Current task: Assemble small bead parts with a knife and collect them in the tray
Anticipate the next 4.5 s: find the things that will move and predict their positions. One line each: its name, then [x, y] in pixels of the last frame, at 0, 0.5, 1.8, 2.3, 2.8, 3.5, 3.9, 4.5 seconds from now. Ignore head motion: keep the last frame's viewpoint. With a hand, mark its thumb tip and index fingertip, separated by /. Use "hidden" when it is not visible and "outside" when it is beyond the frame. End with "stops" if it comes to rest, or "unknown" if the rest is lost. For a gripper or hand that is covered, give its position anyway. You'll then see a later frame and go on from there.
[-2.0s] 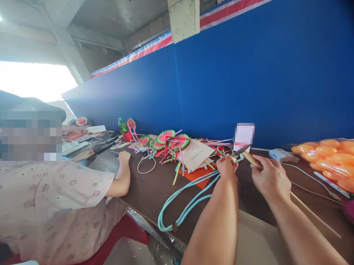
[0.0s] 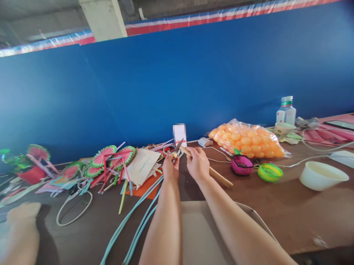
wooden stick: [210, 170] [210, 169] [211, 170] [215, 179] [213, 179] stops
small knife: [176, 149] [176, 150] [177, 151] [175, 155] [175, 156] [177, 159] [177, 158] [179, 157]
right hand: [190, 156]/[186, 149] [190, 156]/[185, 149] [190, 157]/[187, 151] [195, 168]/[192, 166] [184, 144]/[180, 141] [245, 168]/[244, 167] [245, 166]/[240, 166] [246, 166]/[241, 165]

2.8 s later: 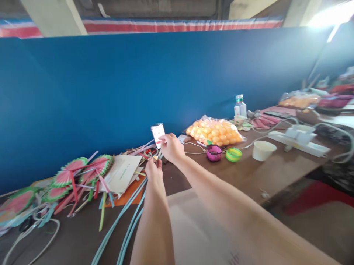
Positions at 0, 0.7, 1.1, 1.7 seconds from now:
right hand: [163, 142]/[159, 140] [216, 154]/[216, 154] stops

